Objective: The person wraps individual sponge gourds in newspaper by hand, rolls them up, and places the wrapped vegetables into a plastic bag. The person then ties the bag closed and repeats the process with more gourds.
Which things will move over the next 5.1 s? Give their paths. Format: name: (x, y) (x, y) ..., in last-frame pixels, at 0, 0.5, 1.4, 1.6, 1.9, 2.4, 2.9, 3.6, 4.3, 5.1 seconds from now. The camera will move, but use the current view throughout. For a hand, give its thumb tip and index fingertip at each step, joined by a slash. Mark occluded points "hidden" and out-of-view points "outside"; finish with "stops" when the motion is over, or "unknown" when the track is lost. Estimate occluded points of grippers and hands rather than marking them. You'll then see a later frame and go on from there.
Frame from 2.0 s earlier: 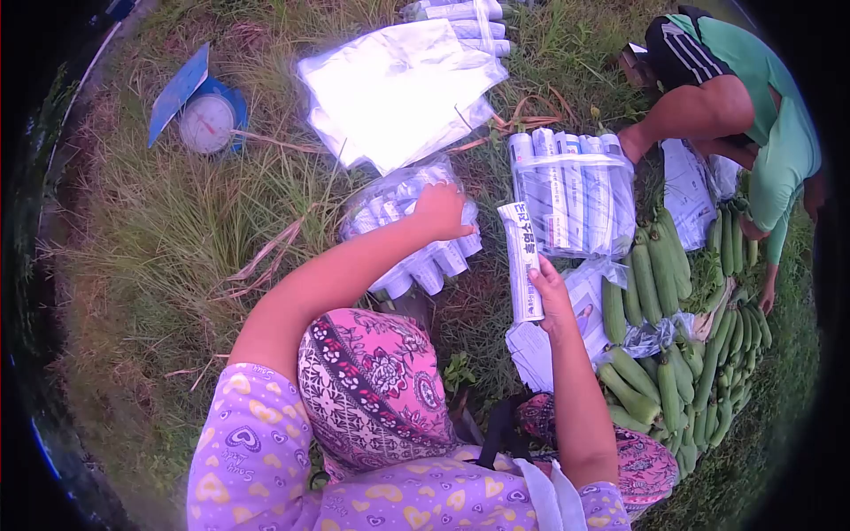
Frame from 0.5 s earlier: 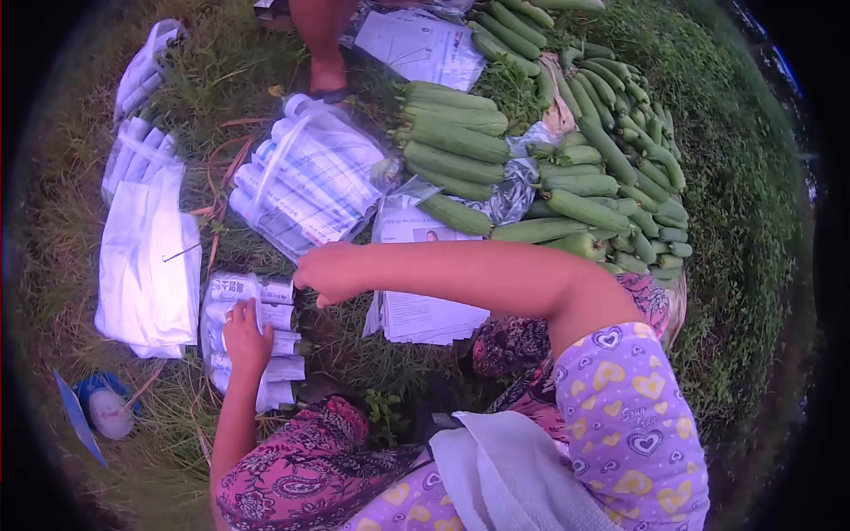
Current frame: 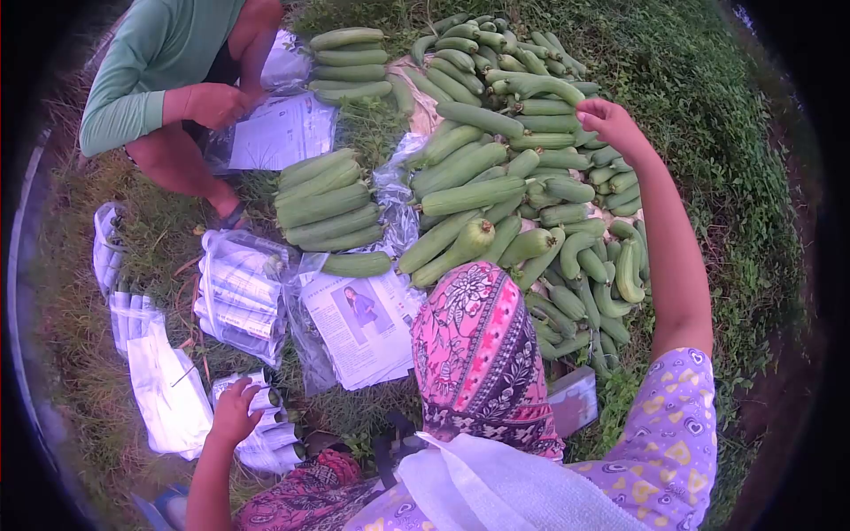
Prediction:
green sponge gourd: (614, 183) (614, 183) (579, 144) (596, 143) (532, 142) (328, 313) (337, 326) stops
left hand: (261, 415)/(256, 389) (342, 387)/(336, 364) (344, 380)/(344, 363) (359, 385)/(352, 375) (360, 376)/(341, 371) (351, 377)/(333, 370) (352, 382)/(349, 370) (343, 373)/(342, 368) (346, 366)/(342, 362) (348, 362)/(342, 359)
right hand: (578, 117)/(578, 108) (588, 174)/(591, 160) (602, 162)/(607, 142) (621, 129)/(624, 106) (558, 124)/(557, 112) (364, 323)/(347, 300) (365, 331)/(347, 310) (380, 355)/(371, 349) (381, 349)/(385, 341) (374, 338)/(377, 336)

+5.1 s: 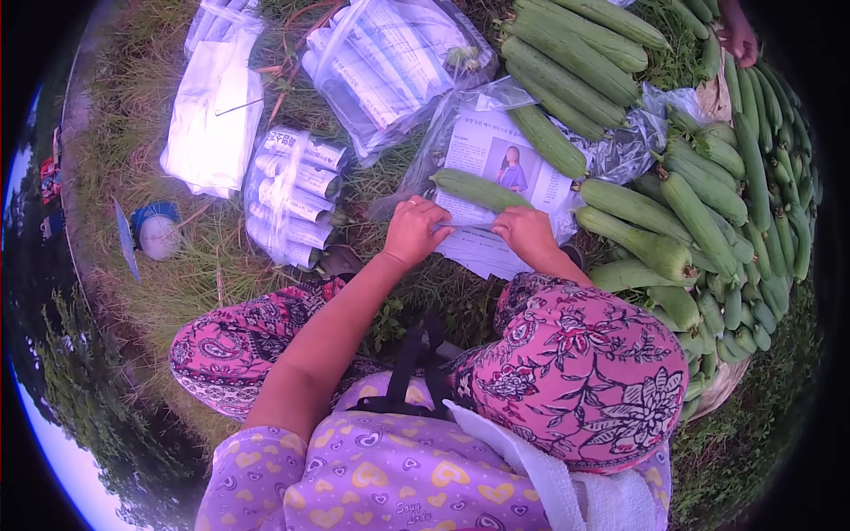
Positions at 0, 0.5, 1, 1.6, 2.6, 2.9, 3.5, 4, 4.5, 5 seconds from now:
green sponge gourd: (481, 192) (488, 189) (478, 169) (478, 165) (382, 177) (290, 194) (262, 249) (345, 177) (311, 162) (307, 153)
newspaper sheet with a woman's photo: (494, 179) (494, 176) (488, 163) (483, 164) (426, 153) (337, 158) (290, 223) (356, 173) (318, 160) (310, 152)
clear plastic bag of wrapped gourds: (291, 196) (291, 196) (291, 196) (291, 196) (291, 196) (291, 196) (291, 196) (278, 192) (274, 190) (281, 185)
left hand: (448, 229)/(445, 220) (464, 202)/(463, 196) (464, 152)/(465, 138) (488, 172)/(486, 170) (402, 206)/(392, 152) (273, 185)/(262, 179) (235, 208)/(230, 200) (298, 179)/(284, 158) (277, 156)/(276, 150) (307, 180)/(305, 169)
right hand: (495, 231)/(499, 229) (502, 219)/(506, 214) (488, 196)/(487, 183) (491, 185)/(497, 158) (428, 246)/(404, 162) (338, 269)/(322, 187) (238, 277)/(250, 255) (359, 214)/(367, 171) (319, 185)/(319, 150) (317, 170)/(312, 133)

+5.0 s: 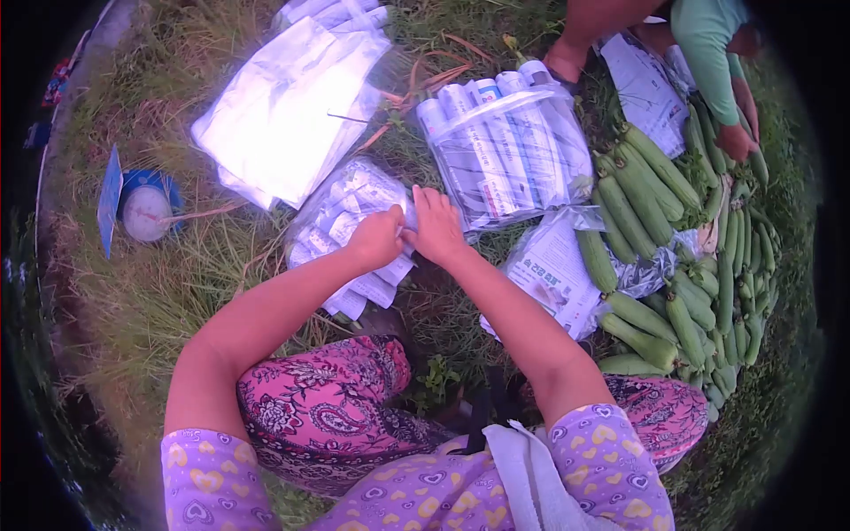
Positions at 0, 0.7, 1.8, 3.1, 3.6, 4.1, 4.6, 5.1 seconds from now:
green sponge gourd: hidden hidden (697, 398) (544, 296) (546, 299) (546, 299) (546, 297) (544, 283)
clear plastic bag of wrapped gourds: (349, 228) (365, 244) stops
left hand: (396, 237)/(397, 224) (464, 253)/(478, 224) (508, 363)/(519, 343) (503, 327)/(508, 318) (512, 325)/(512, 321) (521, 322)/(519, 316) (530, 319)/(530, 314) (554, 277)/(552, 272)
right hand: (409, 230)/(419, 189) (744, 412)/(742, 406) (697, 398)/(700, 399) (550, 332)/(552, 316) (542, 343)/(541, 339) (544, 336)/(550, 334) (559, 327)/(567, 323) (551, 310)/(554, 307)

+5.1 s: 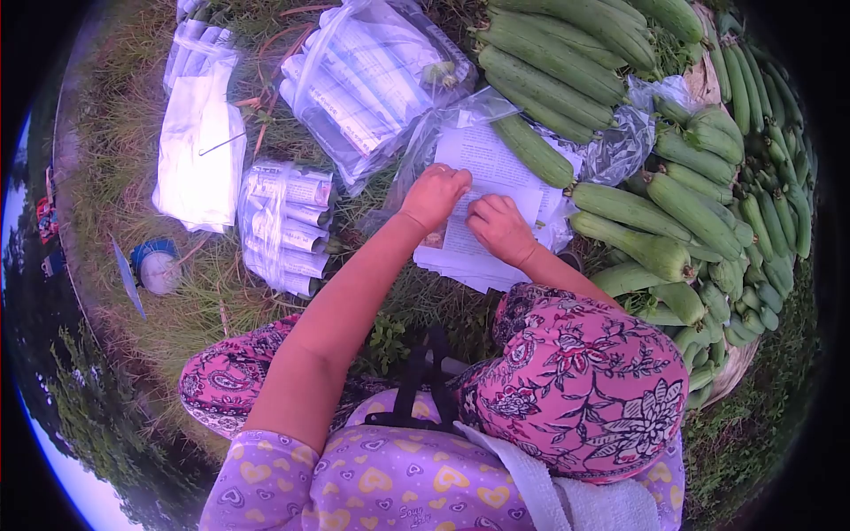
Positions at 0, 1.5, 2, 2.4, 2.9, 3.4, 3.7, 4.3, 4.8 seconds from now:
green sponge gourd: (467, 199) (441, 183) (159, 189) (149, 226) (263, 240) (304, 289) (305, 302) (288, 295) (273, 292)
newspaper sheet with green headline: (481, 179) (454, 169) (168, 172) (153, 217) (263, 240) (301, 291) (302, 303) (285, 295) (270, 293)
left hand: (466, 190)/(462, 185) (429, 163)/(418, 130) (110, 193)/(126, 167) (114, 227)/(130, 211) (245, 272)/(240, 264) (282, 267)/(271, 264) (281, 273)/(272, 269) (274, 279)/(270, 276) (276, 291)/(267, 287)
right hand: (476, 229)/(477, 225) (480, 143)/(483, 109) (180, 274)/(168, 198) (175, 283)/(165, 232) (273, 267)/(280, 238) (323, 308)/(324, 278) (324, 317)/(327, 290) (315, 307)/(316, 282) (292, 300)/(295, 271)

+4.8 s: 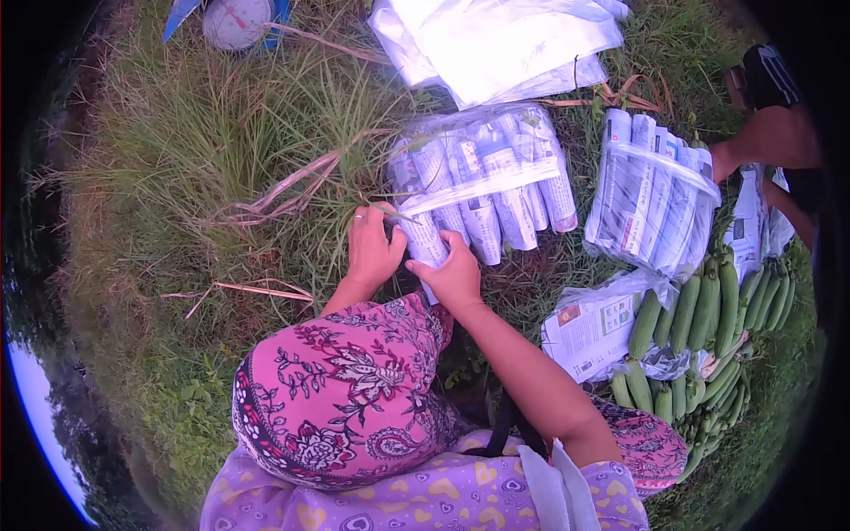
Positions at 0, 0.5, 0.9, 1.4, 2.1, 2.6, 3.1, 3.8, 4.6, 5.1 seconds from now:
green sponge gourd: (426, 246) (431, 237) (421, 223) (421, 214) (449, 250) stops
green sponge gourd: hidden hidden hidden hidden hidden (660, 454) (660, 454) (661, 454) (650, 371) (612, 350)
newspaper sheet with green headline: (426, 246) (431, 237) (421, 223) (421, 214) (449, 250) stops
clear plastic bag of wrapped gourds: (478, 179) (479, 182) (486, 180) (496, 182) (498, 199) stops
left hand: (396, 229)/(387, 211) (406, 243)/(395, 226) (400, 248)/(398, 232) (413, 256)/(416, 240) (386, 241)/(391, 223) (534, 130)/(538, 79) (618, 348)/(639, 322) (578, 369)/(590, 357) (554, 350)/(568, 339) (557, 354)/(568, 343)
right hand: (415, 264)/(442, 235) (435, 261)/(452, 245) (417, 247)/(437, 241) (430, 255)/(433, 254) (723, 401)/(729, 373) (651, 489)/(649, 483) (664, 463)/(652, 458) (657, 471)/(652, 468) (649, 406)/(656, 383) (580, 402)/(593, 391)

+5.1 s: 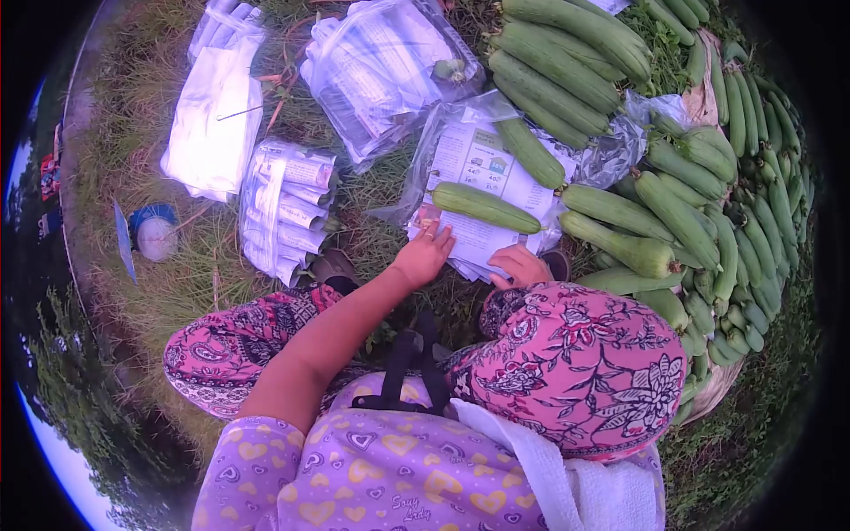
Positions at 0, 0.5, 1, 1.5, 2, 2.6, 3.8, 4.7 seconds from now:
green sponge gourd: (486, 208) (486, 208) (486, 208) (492, 205) (468, 204) (482, 195) (464, 183) (293, 91)
newspaper sheet with dark advert: (483, 190) (483, 190) (482, 185) (486, 178) (481, 179) (483, 178) (464, 184) (331, 75)
left hand: (440, 254)/(450, 236) (440, 253)/(449, 237) (446, 250)/(446, 240) (465, 211)/(464, 206) (446, 229)/(443, 228) (459, 187)/(462, 181) (465, 164)/(467, 161) (245, 178)/(240, 173)
right hand: (497, 280)/(491, 260) (486, 269)/(487, 262) (489, 259)/(491, 253) (507, 221)/(514, 217) (481, 227)/(480, 191) (462, 227)/(456, 220) (467, 182)/(469, 166) (264, 130)/(279, 81)

